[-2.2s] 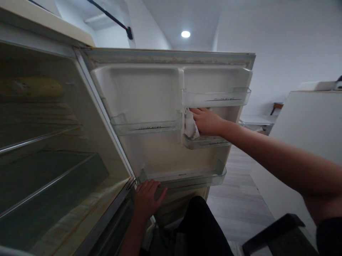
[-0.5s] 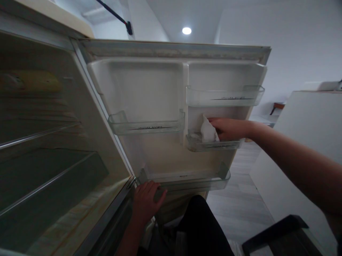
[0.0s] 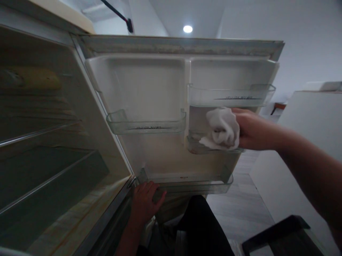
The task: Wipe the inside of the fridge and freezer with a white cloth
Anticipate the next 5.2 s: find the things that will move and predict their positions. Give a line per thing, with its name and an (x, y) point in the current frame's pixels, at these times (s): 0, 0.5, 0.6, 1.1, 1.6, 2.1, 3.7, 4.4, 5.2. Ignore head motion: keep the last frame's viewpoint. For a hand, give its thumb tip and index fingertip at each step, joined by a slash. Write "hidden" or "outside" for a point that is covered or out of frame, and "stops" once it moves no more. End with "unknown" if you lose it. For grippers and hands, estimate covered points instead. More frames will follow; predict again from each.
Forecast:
white cloth: (221, 129) (221, 139) (221, 140) (218, 139) (218, 135) (237, 133) (224, 145) (179, 169) (182, 197)
fridge door with clear shelves: (181, 117) (179, 116) (178, 116) (174, 114) (174, 114) (174, 113) (180, 114) (182, 118) (182, 118)
left hand: (164, 190)/(160, 188) (165, 188)/(161, 187) (166, 187)/(162, 186) (169, 184)/(164, 183) (170, 183)/(165, 182) (170, 183)/(165, 182) (167, 186)/(162, 186) (175, 190)/(168, 175) (187, 220)/(189, 214)
right hand: (217, 142)/(217, 140) (194, 145)/(187, 139) (195, 142)/(190, 140) (192, 135)/(191, 136) (201, 136)/(199, 133) (224, 132)/(222, 128) (208, 151)/(218, 135) (179, 175)/(174, 161) unknown

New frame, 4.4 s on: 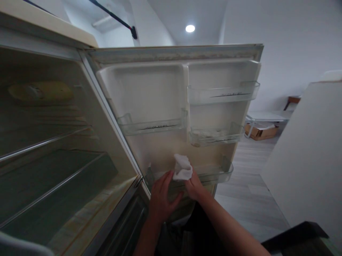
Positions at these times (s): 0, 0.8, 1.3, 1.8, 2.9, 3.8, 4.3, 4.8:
white cloth: (182, 168) (185, 194) (191, 182) (169, 154) (163, 151) (189, 159) (210, 157) (192, 157)
left hand: (179, 189)/(172, 174) (190, 216)/(191, 210) (209, 225)/(199, 200) (168, 183)/(164, 178) (172, 183)/(165, 187) (171, 184)/(163, 188) (173, 182)/(165, 187) (174, 180)/(166, 184)

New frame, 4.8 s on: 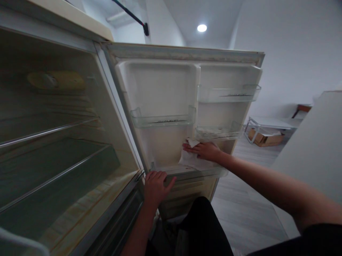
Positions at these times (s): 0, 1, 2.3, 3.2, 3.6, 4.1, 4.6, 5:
white cloth: (193, 156) (167, 163) (160, 156) (196, 158) (161, 167) (177, 178) (215, 173) (199, 172)
fridge door with clear shelves: (186, 114) (190, 116) (188, 114) (189, 113) (194, 115) stops
right hand: (197, 155)/(184, 149) (171, 168)/(163, 169) (166, 159)/(155, 156) (203, 152)/(193, 151) (163, 175)/(161, 175) (186, 186)/(183, 184) (219, 173)/(213, 175) (203, 179)/(198, 177)

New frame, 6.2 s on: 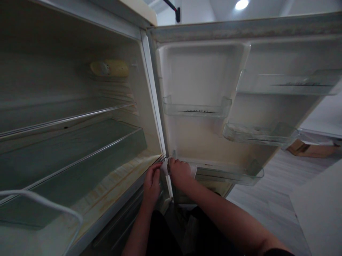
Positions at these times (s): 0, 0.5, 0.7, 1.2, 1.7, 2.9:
white cloth: (176, 168) (196, 173) (201, 171) (214, 169) (226, 166) (191, 175)
fridge door with clear shelves: (231, 107) (229, 106) (227, 104) (223, 103) (219, 103) (213, 102)
left hand: (158, 170)/(160, 166) (177, 169)/(178, 161) (184, 169)/(184, 159) (189, 173)/(182, 156) (191, 171)/(185, 164) (190, 168)/(187, 163)
right hand: (172, 168)/(172, 164) (201, 171)/(199, 171) (202, 168)/(200, 167) unknown

